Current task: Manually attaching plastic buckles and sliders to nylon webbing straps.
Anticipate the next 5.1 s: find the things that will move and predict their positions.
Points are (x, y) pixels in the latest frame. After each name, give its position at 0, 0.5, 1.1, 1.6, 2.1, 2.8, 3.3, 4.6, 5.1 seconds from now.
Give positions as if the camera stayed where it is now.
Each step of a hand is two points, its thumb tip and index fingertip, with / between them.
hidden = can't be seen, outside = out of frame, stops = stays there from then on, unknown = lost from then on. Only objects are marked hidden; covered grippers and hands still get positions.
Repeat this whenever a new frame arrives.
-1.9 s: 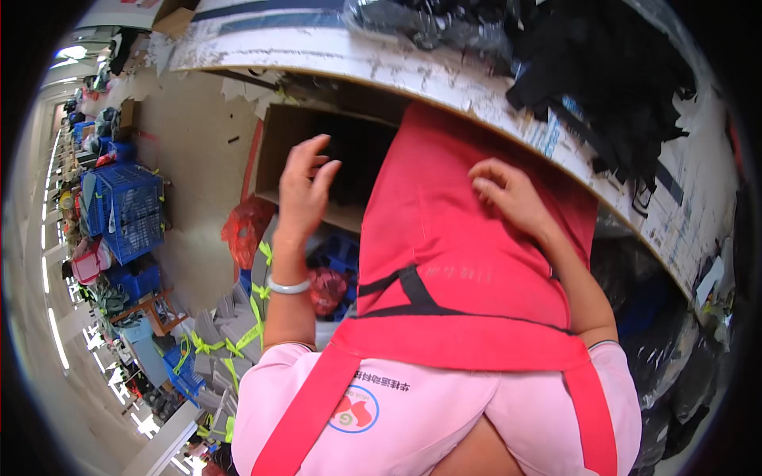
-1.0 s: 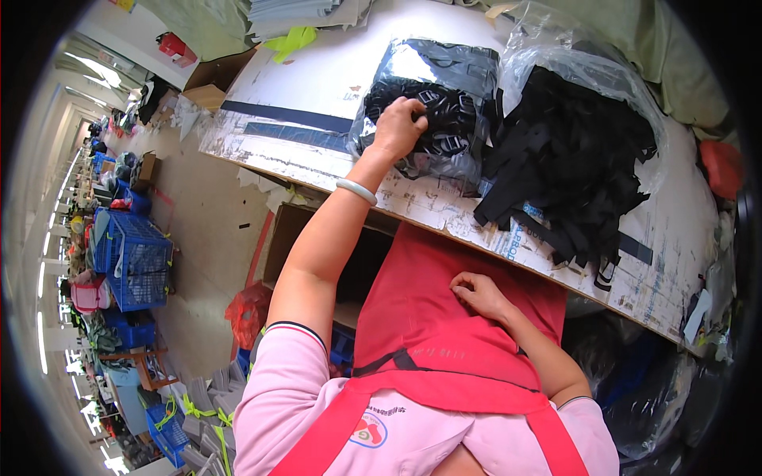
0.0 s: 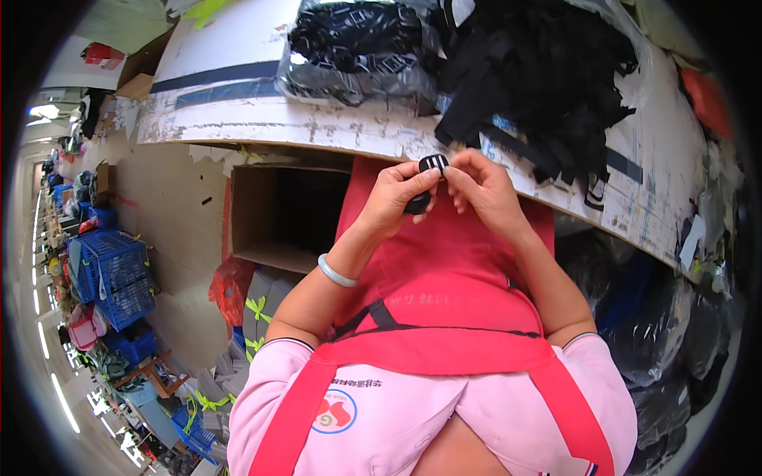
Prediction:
handful of black plastic buckles: (419, 198) (418, 218) (423, 223) (421, 209) (419, 209) (427, 221) (422, 224) (415, 236) (413, 238)
black webbing strap: hidden hidden (502, 208) (474, 237) (474, 234) (469, 231) (448, 202) (447, 227) (399, 177)
left hand: (433, 169)/(434, 181) (428, 190)/(437, 206) (435, 196)/(439, 208) (443, 205)/(446, 198) (439, 207)/(440, 197) (441, 212)/(442, 201) (432, 195)/(439, 195) (446, 239)/(448, 228) (410, 202)/(429, 199)
right hand: (451, 171)/(446, 173) (466, 186)/(470, 184) (492, 176)/(488, 173) (461, 200)/(458, 209) (457, 195)/(454, 207) (461, 189)/(451, 193) (456, 208)/(453, 199) (453, 208)/(451, 206) (426, 173)/(422, 159)

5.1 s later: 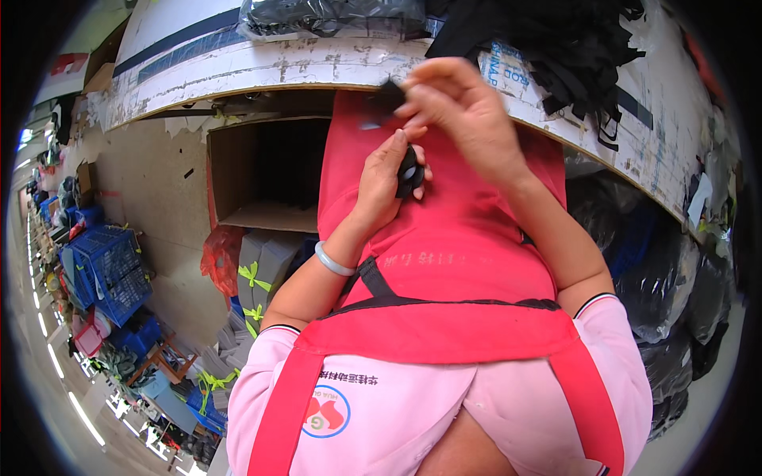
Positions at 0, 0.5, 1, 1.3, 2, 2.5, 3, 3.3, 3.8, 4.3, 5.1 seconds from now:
handful of black plastic buckles: (408, 175) (420, 172) (412, 160) (414, 157) (408, 159) (415, 170) (406, 155) (404, 166) (412, 169) (413, 170) (404, 175)
black webbing strap: hidden hidden hidden hidden (498, 69) (461, 168) (460, 162) (460, 167) (440, 149) (422, 127) (441, 157)
left hand: (400, 133)/(422, 130) (416, 133)/(430, 130) (422, 136)/(419, 141) (423, 133)/(426, 133) (413, 129)/(424, 136) (425, 140)/(434, 138) (420, 138)/(422, 123) (413, 129)/(426, 121) (420, 125)/(424, 124) (422, 137)/(422, 123) (437, 166)/(443, 156)
right hand: (420, 93)/(413, 78) (428, 146)/(428, 144) (452, 69)/(453, 41) (459, 108)/(451, 78) (504, 56)/(494, 33) (443, 130)/(442, 139) (444, 122)/(438, 124) (443, 126)/(434, 124) (446, 138)/(448, 144) (443, 132)/(440, 119) (445, 135)/(443, 130)

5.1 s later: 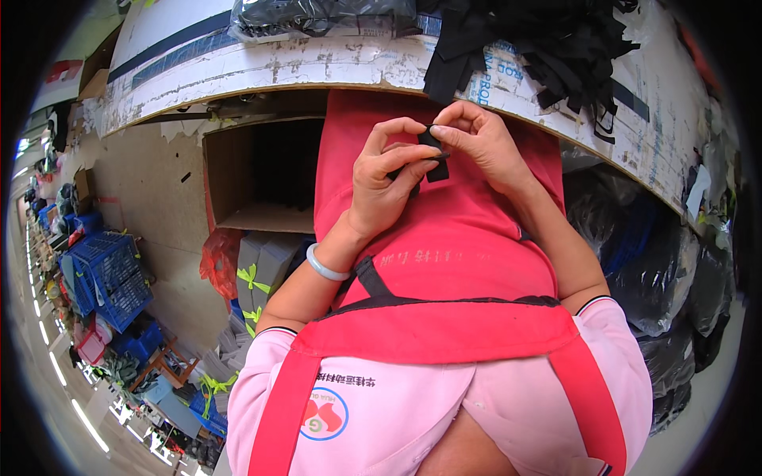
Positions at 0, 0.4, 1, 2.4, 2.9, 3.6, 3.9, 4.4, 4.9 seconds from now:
handful of black plastic buckles: (398, 174) (397, 181) (395, 172) (405, 161) (397, 138) (400, 138) (404, 146) (399, 149) (393, 146)
black webbing strap: (435, 155) (309, 154) hidden hidden hidden hidden hidden hidden hidden
black webbing strap: hidden hidden hidden hidden (469, 132) (455, 135) (447, 138) (437, 123) (434, 141)
left hand: (431, 164)/(437, 153) (383, 136)/(415, 142) (382, 126)/(421, 131) (414, 129)/(426, 142) (421, 125)/(425, 132) (420, 129)/(416, 118) (420, 131)/(418, 119) (415, 116)/(421, 120) (420, 133)/(417, 122)
right hand: (438, 132)/(437, 127) (369, 134)/(357, 100) (428, 132)/(424, 132) (446, 53)/(453, 41) (450, 93)/(448, 99) (449, 107)/(441, 115) (443, 107)/(428, 111) (455, 125)/(449, 117) (441, 129)/(446, 134)

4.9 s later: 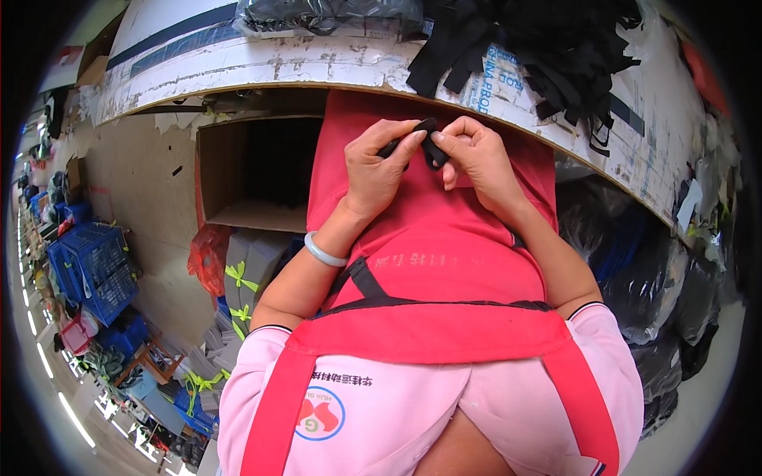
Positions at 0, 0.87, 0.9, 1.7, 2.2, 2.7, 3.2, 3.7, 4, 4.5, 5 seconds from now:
handful of black plastic buckles: (391, 149) (390, 178) (389, 178) (386, 175) (396, 182) (391, 173) (403, 168) (400, 148) (404, 149) (403, 155) (401, 158)
black webbing strap: (432, 146) (427, 173) (427, 170) (428, 90) hidden hidden hidden hidden hidden hidden hidden
black webbing strap: hidden hidden hidden hidden hidden hidden (455, 68) (442, 191) (448, 174) (451, 168) (446, 166)
left hand: (419, 138)/(416, 126) (422, 172)/(431, 161) (423, 172)/(432, 162) (406, 158)/(412, 143) (417, 164)/(424, 138) (396, 137)/(409, 153) (409, 145)/(415, 149) (413, 139)/(416, 134) (421, 149)/(425, 138) (422, 149)/(426, 130) (418, 153)/(404, 101)
right hand: (439, 135)/(444, 140) (435, 151)/(431, 155) (436, 149)/(433, 153) (447, 66)/(443, 51) (415, 153)/(412, 148) (436, 95)/(432, 72) (459, 44)/(461, 36) (435, 172)/(424, 156) (436, 148)/(438, 152) (438, 133)/(438, 138) (441, 141)/(433, 132)

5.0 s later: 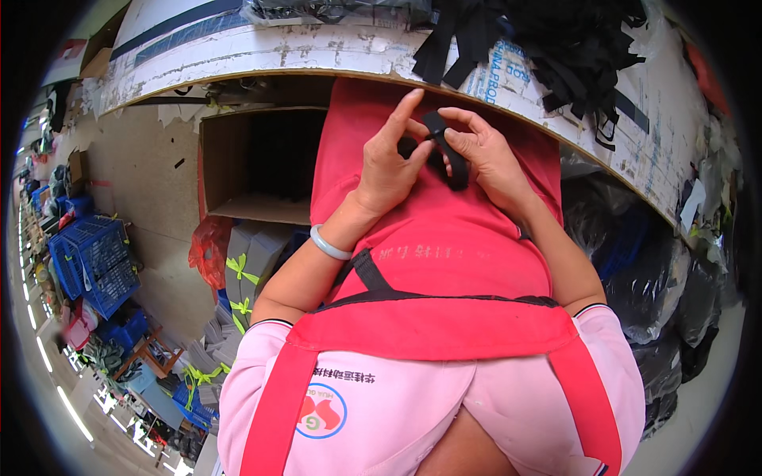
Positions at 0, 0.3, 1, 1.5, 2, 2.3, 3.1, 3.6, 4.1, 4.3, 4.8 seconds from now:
handful of black plastic buckles: (407, 148) (406, 158) (407, 146) (401, 139) (399, 147) (400, 158) (388, 141) (391, 144) (388, 152) stops
black webbing strap: (452, 156) (451, 151) (439, 142) (436, 142) (424, 142) (419, 144) (418, 132) (422, 135) (426, 144) (427, 142) (431, 141)
black webbing strap: hidden hidden hidden hidden hidden (446, 133) (448, 140) (456, 166) (460, 162) (462, 157) (471, 139)
left hand: (424, 143)/(411, 89) (419, 126)/(428, 120) (425, 126)/(429, 119) (428, 133)/(429, 124) (414, 130)/(417, 123) (408, 136)/(415, 130) (409, 133)/(411, 123) (414, 136)/(414, 125) (414, 146)/(419, 141) (414, 153)/(419, 146) (413, 154)/(419, 149)
right hand: (447, 130)/(439, 122) (453, 122)/(441, 121) (449, 137)/(453, 145) (444, 130)/(447, 132) (449, 131)/(442, 118) (452, 135)/(442, 125) (428, 151)/(435, 161) (434, 133)/(437, 144) (437, 142)/(433, 148) (437, 138)/(436, 145) (447, 119)/(448, 125)

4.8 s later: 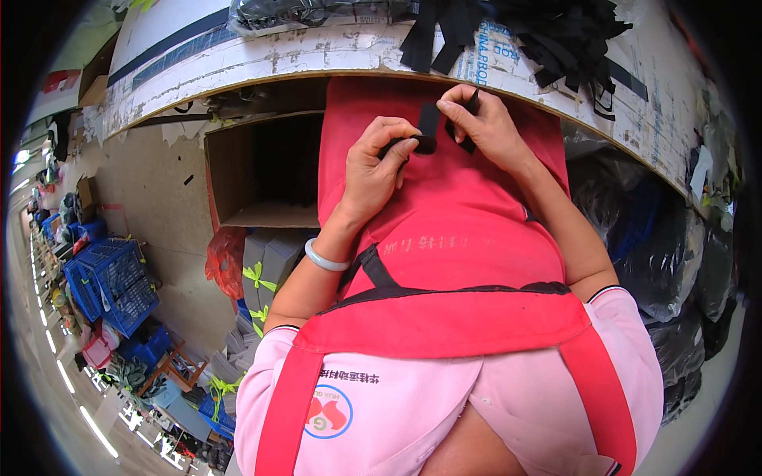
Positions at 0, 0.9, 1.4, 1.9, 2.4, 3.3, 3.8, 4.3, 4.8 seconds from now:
handful of black plastic buckles: (389, 149) (391, 158) (401, 169) (410, 172) (412, 175) (420, 145) (418, 108) (411, 103) (398, 113)
black webbing strap: (429, 129) (431, 134) (425, 145) (430, 154) (431, 137) hidden hidden hidden hidden
black webbing strap: (468, 123) (469, 122) (459, 124) (459, 128) (470, 112) (441, 125) (446, 95) (431, 114) (407, 131)
left hand: (412, 143)/(416, 138) (415, 150)/(422, 147) (416, 132)/(431, 144) (427, 140)/(433, 159) (439, 160)/(445, 158) (419, 160)/(422, 106) (415, 118)/(420, 110) (408, 115)/(415, 104) (397, 130)/(395, 116)
right hand: (441, 106)/(443, 112) (438, 117)/(440, 123) (430, 124)/(428, 123) (433, 129)/(428, 124) (438, 110)/(437, 111) (432, 140)/(433, 142) (446, 91)/(439, 96) (425, 97)/(429, 112) (399, 100)/(398, 96)

